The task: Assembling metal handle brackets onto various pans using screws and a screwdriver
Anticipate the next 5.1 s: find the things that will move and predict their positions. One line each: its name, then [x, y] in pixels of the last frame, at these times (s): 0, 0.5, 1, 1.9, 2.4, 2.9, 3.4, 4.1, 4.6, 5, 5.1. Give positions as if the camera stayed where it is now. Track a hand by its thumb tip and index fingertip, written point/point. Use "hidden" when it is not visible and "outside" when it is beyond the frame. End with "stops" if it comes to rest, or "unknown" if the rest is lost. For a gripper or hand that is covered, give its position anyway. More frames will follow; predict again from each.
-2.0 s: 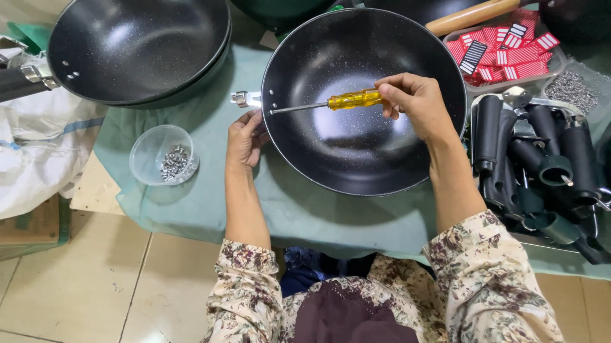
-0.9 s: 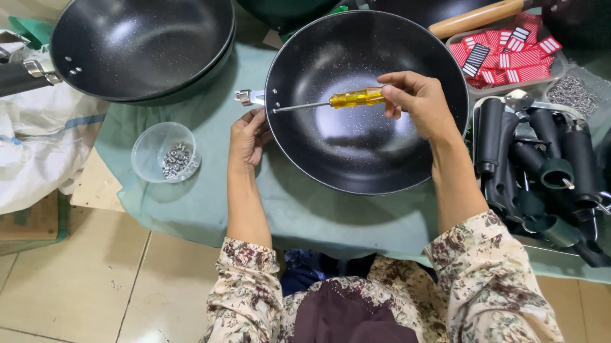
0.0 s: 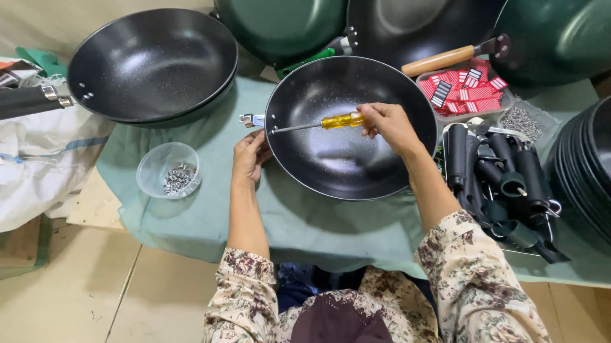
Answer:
black speckled wok with metal bracket: [351, 128] [346, 128] [358, 137] [353, 135] [340, 148] [334, 142] [324, 141] [320, 140] [316, 139] stops
yellow-handled screwdriver: [331, 122] [328, 129] [465, 159] [434, 192] [439, 195] stops
black cylindrical pan handle: [457, 155] [457, 155] [457, 155] [457, 155] [457, 155] [457, 155] [457, 155] [454, 149] [463, 157] [496, 152] [494, 152]
left hand: [267, 130]/[267, 132] [263, 132]/[263, 131] [386, 193]/[392, 187] [387, 208]/[394, 201] [257, 195]/[272, 186] [346, 205]/[354, 198] [334, 217]/[337, 214] [315, 219]/[326, 207] [428, 181]/[421, 172] [424, 149]/[422, 161] [421, 148]/[421, 157]
right hand: [362, 109]/[358, 110] [358, 122]/[357, 117] [501, 180]/[512, 170] [420, 216]/[423, 210] [423, 203]/[424, 185] [369, 232]/[357, 227] [458, 180]/[454, 171] [450, 144]/[462, 131] [476, 138]/[490, 115] [531, 143]/[540, 126] [531, 146]/[538, 128]

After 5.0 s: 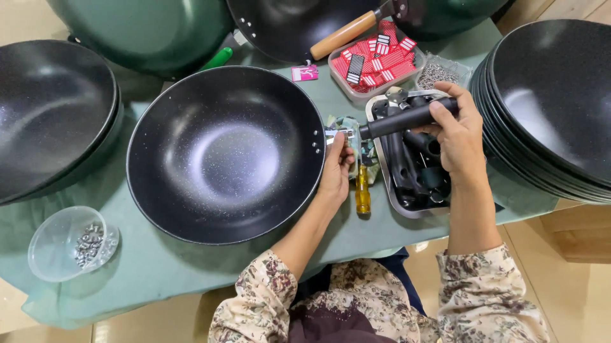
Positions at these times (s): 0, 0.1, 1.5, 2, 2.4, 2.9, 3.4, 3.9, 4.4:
black cylindrical pan handle: [409, 118] [408, 118] [394, 116] [393, 113] [390, 115] [384, 111] [405, 113] [393, 115] [387, 116]
left hand: [342, 132]/[344, 144] [339, 131]/[343, 140] [327, 131]/[339, 134] stops
right hand: [436, 103]/[441, 83] [437, 105]/[440, 84] [417, 90]/[419, 95] [414, 83]/[415, 94] [410, 82]/[412, 105] [401, 88]/[399, 88] [429, 92]/[428, 82] [420, 99]/[419, 98] [414, 99]/[413, 97]

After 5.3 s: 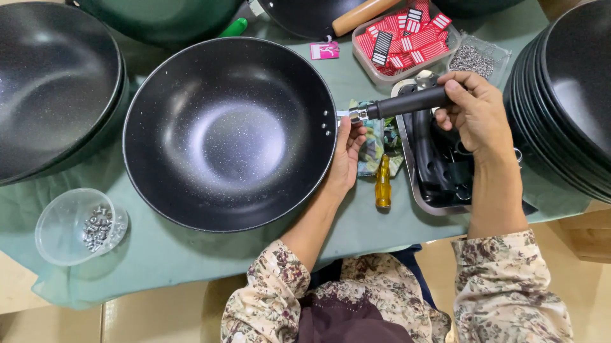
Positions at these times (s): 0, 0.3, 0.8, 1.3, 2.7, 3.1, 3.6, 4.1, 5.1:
black speckled wok with metal bracket: [229, 134] [229, 133] [230, 134] [229, 133] [228, 133] [228, 132] [221, 130] [220, 125] [218, 125]
black cylindrical pan handle: [413, 102] [413, 101] [415, 102] [418, 102] [407, 108] [400, 108] [393, 118] [390, 128] [390, 129]
left hand: [349, 119]/[356, 119] [349, 119]/[356, 120] [349, 119]/[358, 120] [348, 119]/[359, 120] [348, 118]/[357, 119] [352, 120]/[354, 117] [363, 122]/[366, 121] [355, 123]/[360, 130] [355, 126]/[361, 124]
right hand: [446, 83]/[443, 83] [445, 83]/[441, 83] [451, 82]/[443, 83] [452, 86]/[444, 86] [443, 98]/[438, 87] [430, 99]/[425, 93] [425, 114]/[416, 95] [482, 113]/[478, 96] [471, 150]/[456, 125]

